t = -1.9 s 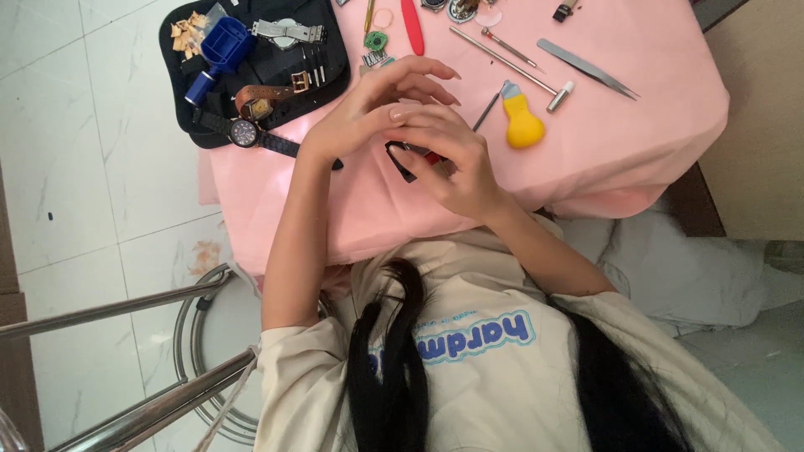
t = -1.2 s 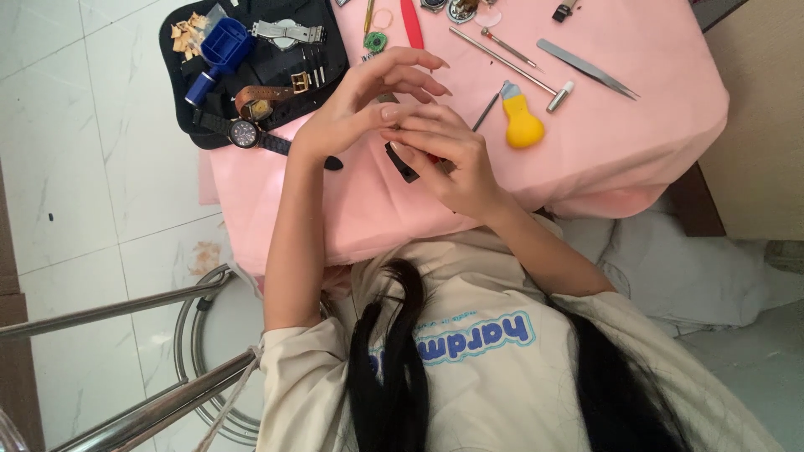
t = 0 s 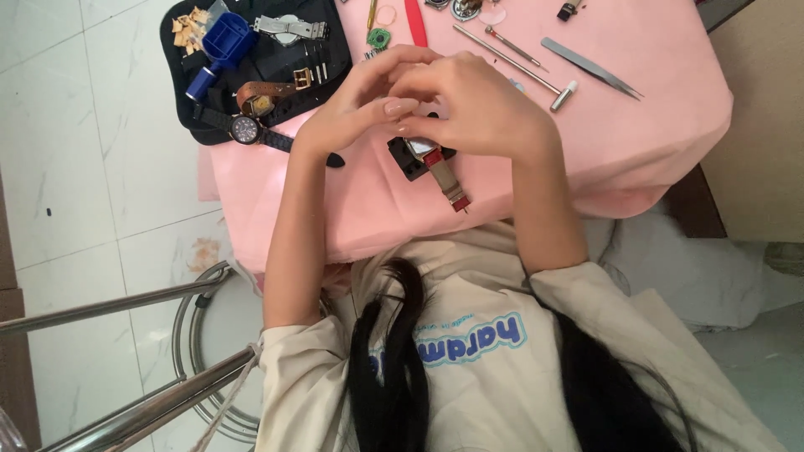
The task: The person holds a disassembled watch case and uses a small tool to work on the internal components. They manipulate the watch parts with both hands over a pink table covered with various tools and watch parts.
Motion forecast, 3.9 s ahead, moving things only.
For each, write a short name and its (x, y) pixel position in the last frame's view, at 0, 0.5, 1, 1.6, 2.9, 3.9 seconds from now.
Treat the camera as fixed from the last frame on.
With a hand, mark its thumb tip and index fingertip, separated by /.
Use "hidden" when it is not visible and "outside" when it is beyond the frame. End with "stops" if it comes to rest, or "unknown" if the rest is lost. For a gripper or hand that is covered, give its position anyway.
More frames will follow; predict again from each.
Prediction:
right hand: (399, 123)/(399, 115) (390, 121)/(395, 130) (381, 126)/(422, 123) (389, 113)/(382, 110) (397, 117)/(386, 105) (391, 120)/(391, 104)

